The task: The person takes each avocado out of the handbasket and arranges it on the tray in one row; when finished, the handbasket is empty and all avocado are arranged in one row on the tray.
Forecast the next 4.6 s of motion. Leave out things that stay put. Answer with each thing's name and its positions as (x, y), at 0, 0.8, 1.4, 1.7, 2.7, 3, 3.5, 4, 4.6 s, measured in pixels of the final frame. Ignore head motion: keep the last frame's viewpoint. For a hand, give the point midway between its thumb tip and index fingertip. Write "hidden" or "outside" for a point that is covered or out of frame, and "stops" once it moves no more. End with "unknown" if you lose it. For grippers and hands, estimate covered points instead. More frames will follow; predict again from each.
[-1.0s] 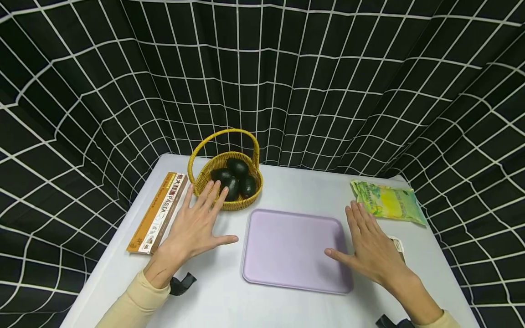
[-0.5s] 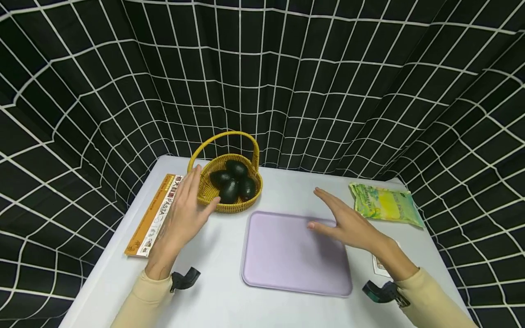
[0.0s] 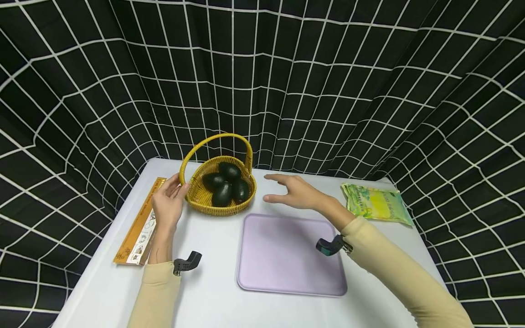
dark green avocado: (240, 190) (239, 190) (233, 190) (236, 188) (262, 220) (259, 240) (255, 245) stops
right hand: (270, 187) (241, 187) (235, 192) (237, 191) (262, 221) (259, 240) (256, 245) (256, 244) (252, 231)

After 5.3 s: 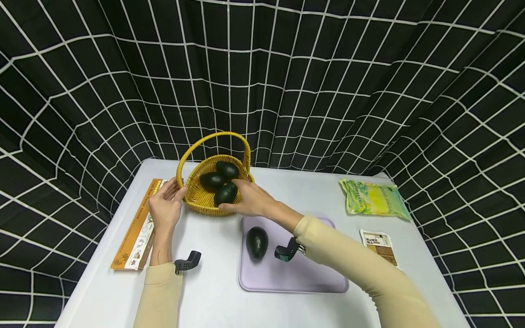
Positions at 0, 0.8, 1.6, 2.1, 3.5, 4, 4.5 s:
dark green avocado: (226, 194) (225, 192) (228, 192) (235, 185) (296, 241) (289, 245) (289, 245)
right hand: (231, 194) (227, 192) (228, 192) (235, 185) (296, 242) (289, 246) (289, 245)

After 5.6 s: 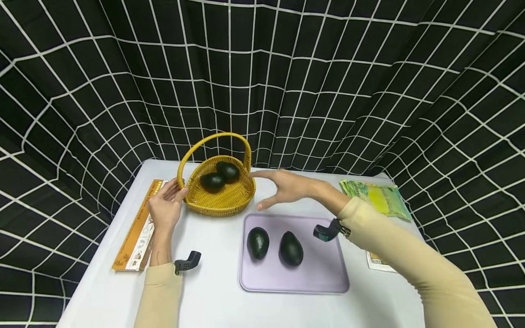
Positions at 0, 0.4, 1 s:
right hand: (258, 191) (228, 174) (211, 184)

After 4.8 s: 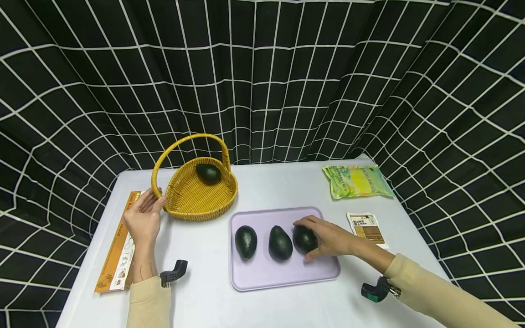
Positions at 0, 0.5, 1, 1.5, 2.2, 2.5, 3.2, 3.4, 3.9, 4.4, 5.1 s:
dark green avocado: (208, 173) (208, 173) (208, 173) (208, 173) (209, 180) (209, 181) (263, 188) (298, 200) (326, 228) (325, 233) (324, 233)
right hand: (304, 241) (299, 228) (245, 183) (216, 177) (213, 182) (212, 183) (265, 190) (300, 201) (328, 230) (327, 236) (328, 234)

